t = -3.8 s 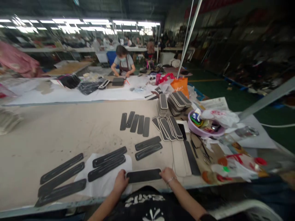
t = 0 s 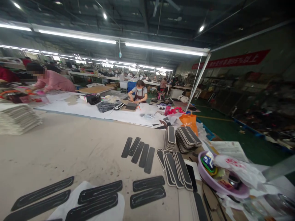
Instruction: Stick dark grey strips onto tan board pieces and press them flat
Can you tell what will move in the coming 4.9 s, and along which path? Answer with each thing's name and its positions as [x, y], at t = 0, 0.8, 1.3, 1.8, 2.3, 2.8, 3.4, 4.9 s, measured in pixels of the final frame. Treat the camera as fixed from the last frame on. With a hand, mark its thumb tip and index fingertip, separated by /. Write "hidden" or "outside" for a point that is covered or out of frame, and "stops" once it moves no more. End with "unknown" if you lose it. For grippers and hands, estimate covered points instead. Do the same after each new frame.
tan board with dark grey strip: hidden outside [164, 196] [179, 167] stops
tan board piece: [187, 206] [187, 206] [187, 206] [189, 208] outside outside outside outside
dark grey strip: [148, 183] [148, 183] [148, 183] [148, 183] [148, 183] [148, 183] [149, 181] [156, 213]
right hand: [148, 208]/[147, 198] outside unknown

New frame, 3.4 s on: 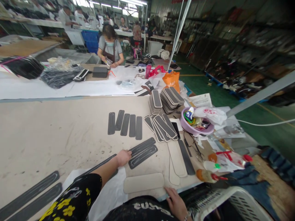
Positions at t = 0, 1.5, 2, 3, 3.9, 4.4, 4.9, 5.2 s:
dark grey strip: [141, 147] [151, 173] [146, 186] [145, 183] stops
left hand: [128, 158]/[128, 160] [132, 181]/[131, 184] [127, 184]/[125, 189] [125, 183]/[125, 185] [126, 181]/[125, 184] [126, 181]/[125, 184] [126, 182]/[124, 182] [126, 180]/[124, 181]
right hand: [169, 198]/[164, 188] [173, 170]/[169, 163] [165, 183]/[165, 189] [162, 180]/[163, 186] [162, 181]/[164, 185] stops

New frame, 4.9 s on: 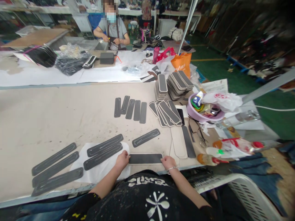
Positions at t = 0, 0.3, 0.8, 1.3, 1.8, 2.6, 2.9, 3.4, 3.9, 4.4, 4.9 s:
tan board piece: [146, 159] [146, 159] [146, 159] [146, 159] [146, 159] [146, 159] [146, 159] [146, 159] [146, 159] [146, 158] [172, 110]
dark grey strip: [146, 159] [145, 159] [145, 159] [144, 158] [143, 159] [146, 158] [146, 158] [146, 158] [146, 158] [146, 158] [172, 110]
left hand: [128, 156]/[127, 156] [129, 155]/[127, 156] [128, 156]/[127, 156] [129, 155]/[127, 156] [129, 155]/[128, 156] [145, 171]/[149, 160] [135, 171]/[138, 159] unknown
right hand: [162, 159]/[163, 162] [162, 159]/[162, 161] [161, 159]/[162, 162] [148, 165]/[148, 155] [153, 168]/[153, 154] [157, 168]/[157, 155] [157, 168]/[157, 155] [147, 170]/[145, 158] [157, 164]/[157, 152] [161, 157]/[160, 158] [180, 125]/[183, 121]

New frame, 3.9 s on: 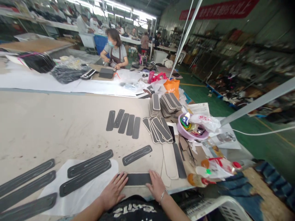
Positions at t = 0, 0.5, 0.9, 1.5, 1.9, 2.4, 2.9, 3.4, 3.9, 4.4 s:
tan board piece: [137, 179] [137, 179] [164, 128] stops
dark grey strip: [137, 179] [137, 179] [164, 128] stops
tan board piece: [171, 161] [171, 161] [171, 161] [169, 160] [159, 170] [129, 184] stops
dark grey strip: [137, 155] [137, 155] [137, 155] [137, 155] [137, 155] [138, 156] [137, 153] [140, 173] [133, 176] [129, 183]
left hand: [123, 197]/[129, 179] [115, 188]/[120, 177] unknown
right hand: [149, 186]/[149, 172] [153, 179]/[152, 179] [172, 143]/[175, 139] [170, 167]/[175, 160] [158, 176]/[157, 180] [153, 188]/[150, 187] [153, 193]/[150, 192] [160, 167]/[159, 162] [152, 174]/[152, 178] [148, 178]/[148, 183]

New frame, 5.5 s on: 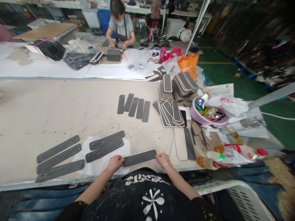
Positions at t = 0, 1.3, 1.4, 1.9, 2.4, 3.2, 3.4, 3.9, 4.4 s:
left hand: [123, 160]/[122, 163] [123, 159]/[122, 163] [123, 159]/[122, 163] [123, 159]/[122, 163] [123, 159]/[122, 162] [123, 161]/[123, 161] [140, 170]/[142, 162] [128, 174]/[129, 160] [128, 173]/[129, 160]
right hand: [156, 155]/[157, 161] [157, 156]/[157, 160] [157, 156]/[157, 160] [156, 155]/[160, 159] [139, 168]/[133, 162] [151, 163]/[152, 152] [152, 163]/[152, 152] [152, 164]/[152, 152] [143, 168]/[139, 159]

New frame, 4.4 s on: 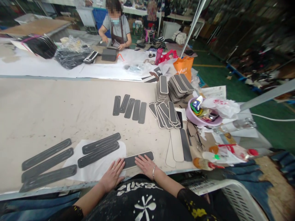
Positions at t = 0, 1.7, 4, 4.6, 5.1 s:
tan board piece: [177, 145] [177, 142] [143, 151] stops
dark grey strip: [117, 106] [117, 106] [102, 105] [126, 150] [142, 153]
left hand: [123, 177]/[125, 163] [114, 174]/[115, 167] [99, 113]/[100, 114] [111, 145]/[109, 149] [124, 152]/[123, 156]
right hand: [139, 171]/[135, 161] [175, 148]/[178, 142] [149, 158]/[151, 157] [145, 142]/[143, 142] [158, 154]/[159, 155]

